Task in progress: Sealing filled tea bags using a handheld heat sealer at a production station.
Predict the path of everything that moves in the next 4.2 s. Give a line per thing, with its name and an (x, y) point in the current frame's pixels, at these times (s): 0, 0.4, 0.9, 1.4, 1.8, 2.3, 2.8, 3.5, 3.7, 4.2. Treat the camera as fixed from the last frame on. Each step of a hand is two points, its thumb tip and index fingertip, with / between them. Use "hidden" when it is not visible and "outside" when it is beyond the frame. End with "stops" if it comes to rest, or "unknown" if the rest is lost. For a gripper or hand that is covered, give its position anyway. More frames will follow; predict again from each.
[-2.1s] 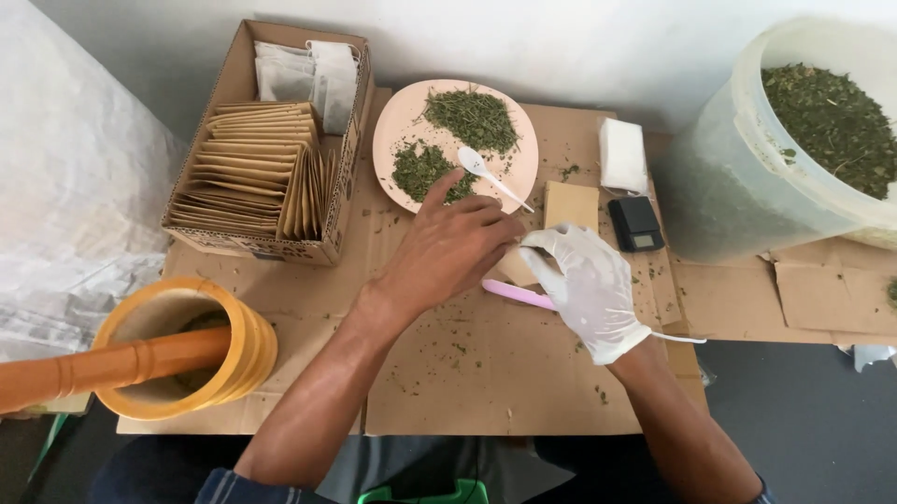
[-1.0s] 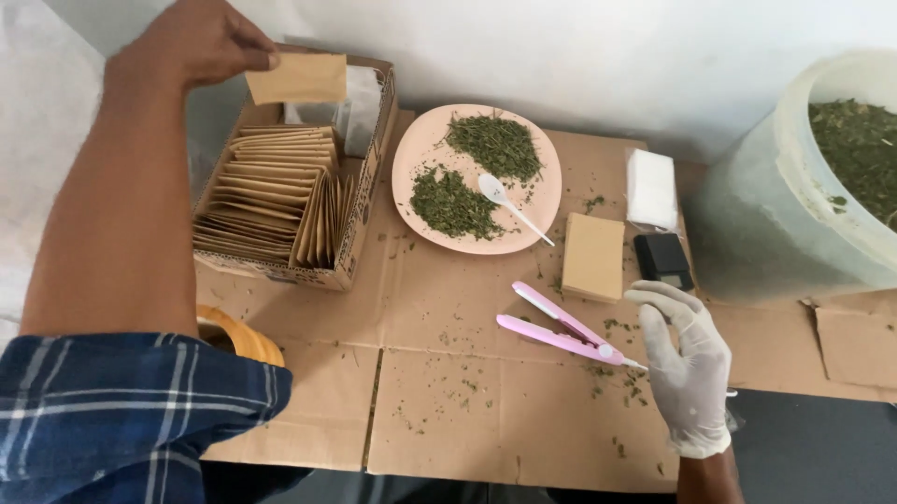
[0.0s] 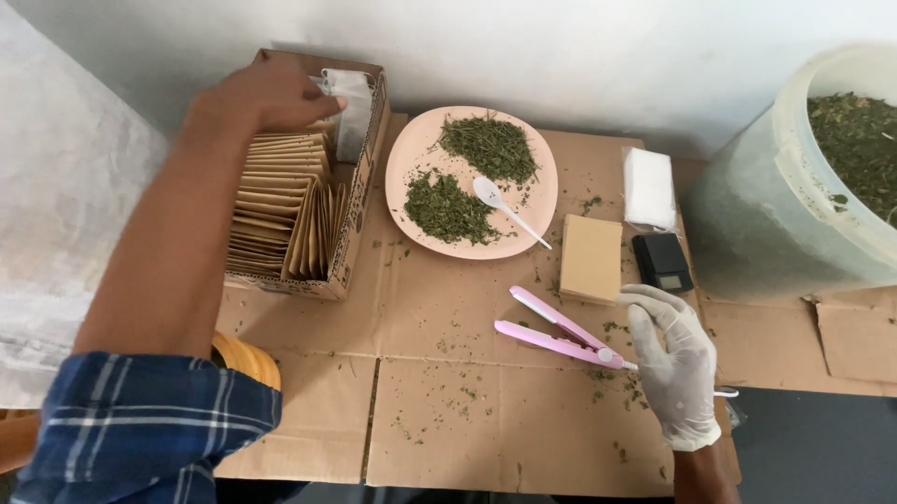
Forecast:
white filled tea bag: hidden hidden hidden hidden hidden (345, 94) (333, 97) (408, 8) (576, 160) (551, 335)
left hand: (346, 102)/(321, 103) (331, 126)/(318, 143) (319, 103)/(300, 132) (351, 119)/(315, 131) (328, 129)/(321, 107) (339, 114)/(324, 116) (328, 102)/(313, 109) outside (549, 167)/(546, 167) (541, 335)/(538, 322)
right hand: (635, 311)/(619, 302) (635, 314)/(618, 305) (636, 313)/(618, 305) (636, 312)/(620, 304) (636, 313)/(618, 305) (635, 314)/(616, 305) (635, 320)/(617, 311) (631, 315)/(618, 300) (637, 313)/(637, 282) (572, 333)/(575, 305)

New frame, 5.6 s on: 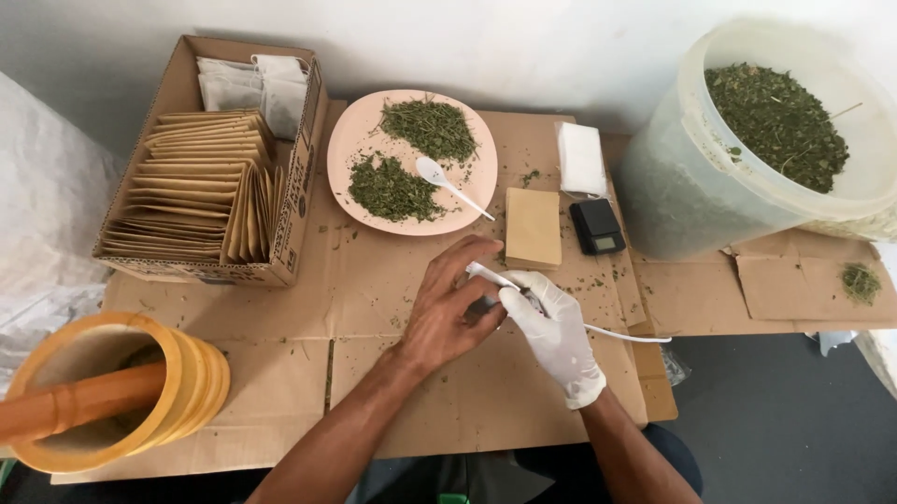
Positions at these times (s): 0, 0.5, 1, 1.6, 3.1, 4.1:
pink handheld heat sealer: (517, 305) (517, 305) (517, 305) (517, 305) (544, 296) (535, 290)
white filled tea bag: (493, 277) (518, 282) (510, 292) (508, 291) (503, 298) (504, 300)
left hand: (503, 303)/(497, 296) (482, 280)/(461, 278) (508, 314)/(513, 252) (498, 297)/(479, 222) (493, 306)/(498, 231) (496, 304)/(502, 234)
right hand: (502, 291)/(500, 275) (546, 267)/(539, 261) (533, 275)/(528, 269) (525, 274)/(522, 264) (525, 319)/(537, 276) (522, 307)/(530, 278)

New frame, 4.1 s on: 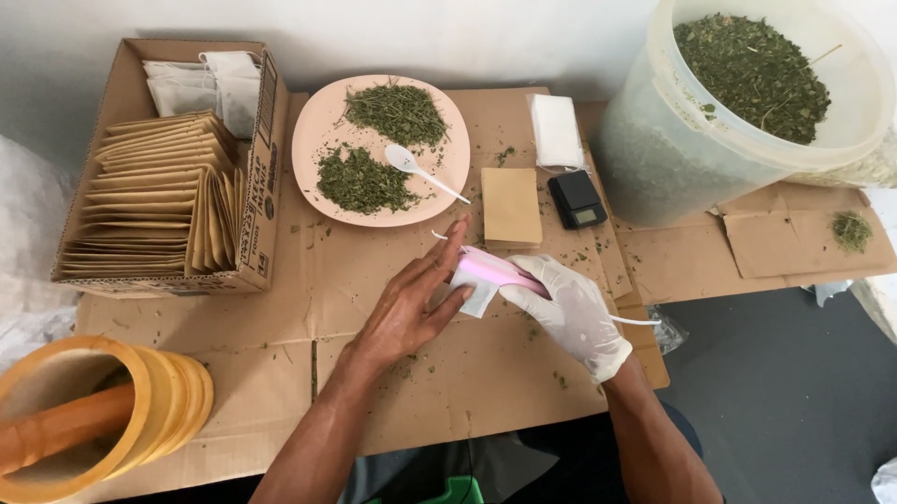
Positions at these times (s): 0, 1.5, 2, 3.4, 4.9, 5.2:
left hand: (470, 292)/(468, 220) (471, 293)/(456, 213) (466, 284)/(452, 211) stops
right hand: (500, 291)/(508, 261) (492, 292)/(498, 266) (488, 291)/(493, 266) stops

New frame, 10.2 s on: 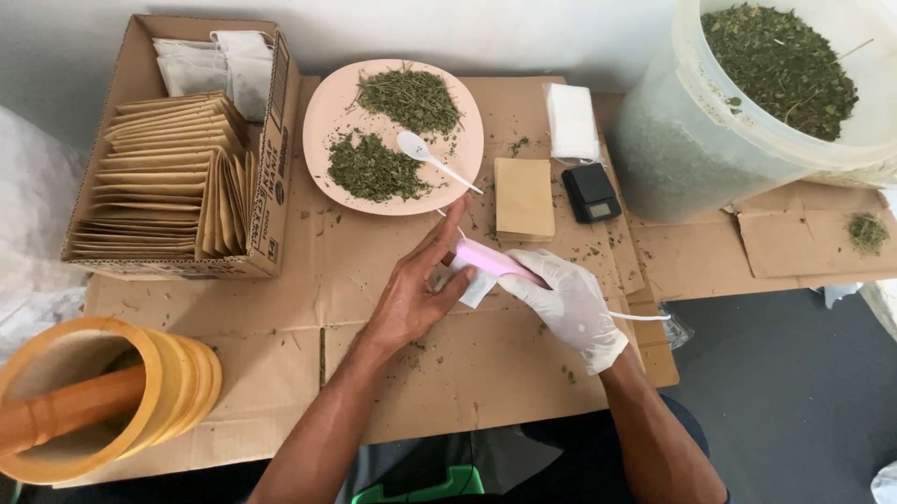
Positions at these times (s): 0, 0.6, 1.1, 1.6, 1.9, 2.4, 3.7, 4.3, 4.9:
pink handheld heat sealer: (509, 266) (503, 269) (522, 258) (498, 282) (497, 283) (497, 286) (495, 294) stops
white filled tea bag: (476, 281) (473, 283) (411, 232) (387, 221) (391, 222) (392, 223) (419, 235) (452, 256) (451, 264)
brown paper envelope: (524, 196) (524, 196) (524, 196) (524, 196) (524, 196) (524, 196) (521, 182) (425, 284) (423, 300)
left hand: (472, 272)/(461, 198) (469, 273)/(460, 198) (400, 231)/(364, 161) (378, 220)/(325, 149) (380, 219)/(327, 150) (383, 219)/(332, 150) (410, 234)/(367, 157) (445, 255)/(429, 167) (449, 260)/(445, 180)
right hand: (499, 279)/(503, 253) (493, 281)/(500, 253) (510, 276)/(526, 233) (489, 301)/(496, 254) (487, 303)/(494, 255) (485, 306)/(496, 257) (550, 185)/(552, 173) (467, 236)/(458, 223) (456, 253)/(458, 222)

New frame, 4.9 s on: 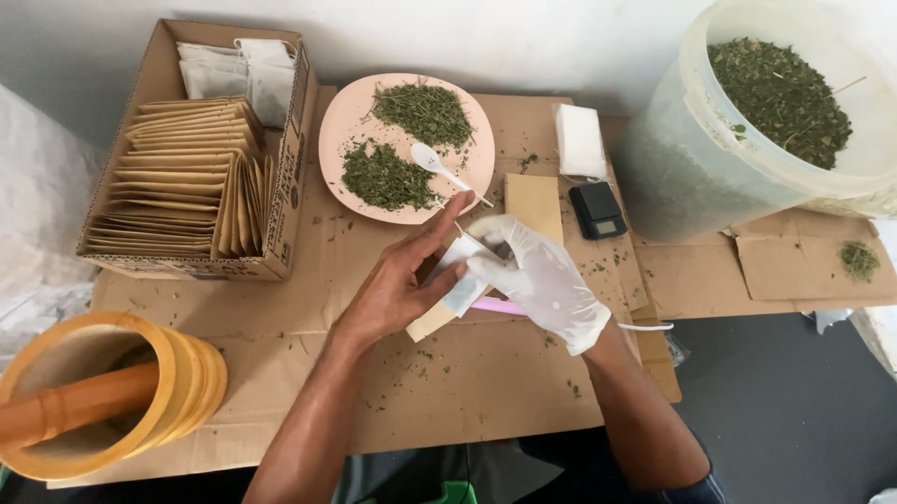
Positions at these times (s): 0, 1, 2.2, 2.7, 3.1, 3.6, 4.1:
white filled tea bag: (464, 273) (492, 256) (482, 311) (498, 304) (498, 304) stops
brown paper envelope: (440, 307) (440, 288) (460, 263) (472, 269) (476, 274) stops
left hand: (463, 268)/(464, 189) (427, 267)/(393, 167) (476, 301)/(478, 226) (480, 300)/(486, 245) (482, 303)/(485, 245) stops
right hand: (468, 262)/(470, 232) (504, 250)/(483, 243) (459, 276)/(470, 287) (465, 278)/(482, 288) (476, 257)/(499, 287) (478, 255)/(493, 288) (486, 277)/(479, 277)

